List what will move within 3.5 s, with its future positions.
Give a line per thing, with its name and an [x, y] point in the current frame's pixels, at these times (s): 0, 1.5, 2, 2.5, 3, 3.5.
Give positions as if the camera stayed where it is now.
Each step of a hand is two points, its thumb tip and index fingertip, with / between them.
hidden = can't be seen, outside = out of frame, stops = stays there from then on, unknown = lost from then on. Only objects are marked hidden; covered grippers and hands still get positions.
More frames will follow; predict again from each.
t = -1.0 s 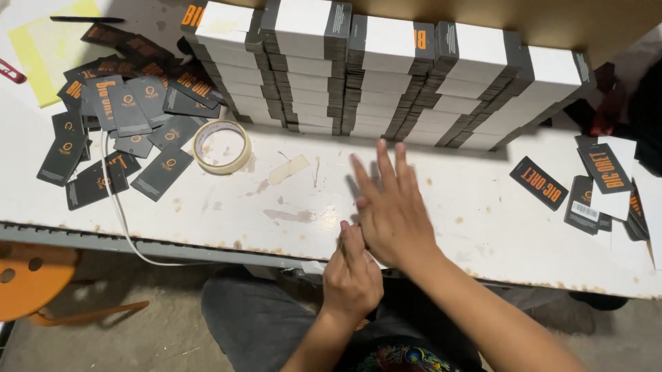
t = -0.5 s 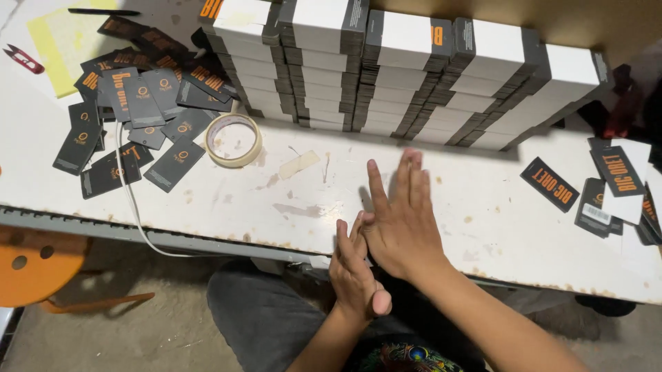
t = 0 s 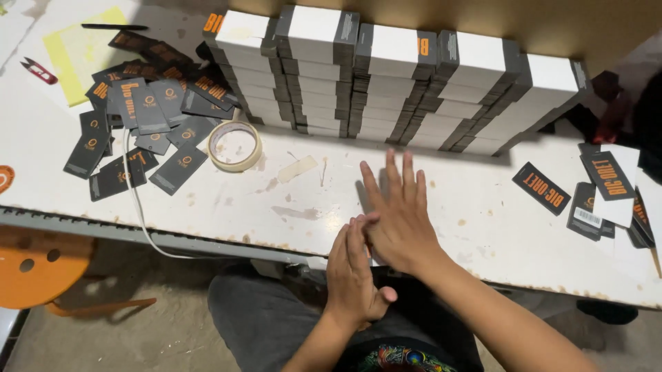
bundle of black tags with white paper band: [551, 75] [579, 52] [472, 191] [405, 230] stops
red utility knife: [610, 120] [610, 120] [610, 120] [610, 120] [613, 111] [561, 218]
left hand: [393, 295]/[358, 218] [365, 240]/[358, 213] [387, 249]/[367, 202] [393, 249]/[389, 223] [396, 250]/[387, 223] [403, 242]/[390, 223]
right hand: [357, 211]/[364, 162] [575, 74]/[583, 55] [490, 202]/[484, 175] [535, 196]/[532, 169] [599, 138]/[604, 137] [538, 253]/[544, 249]

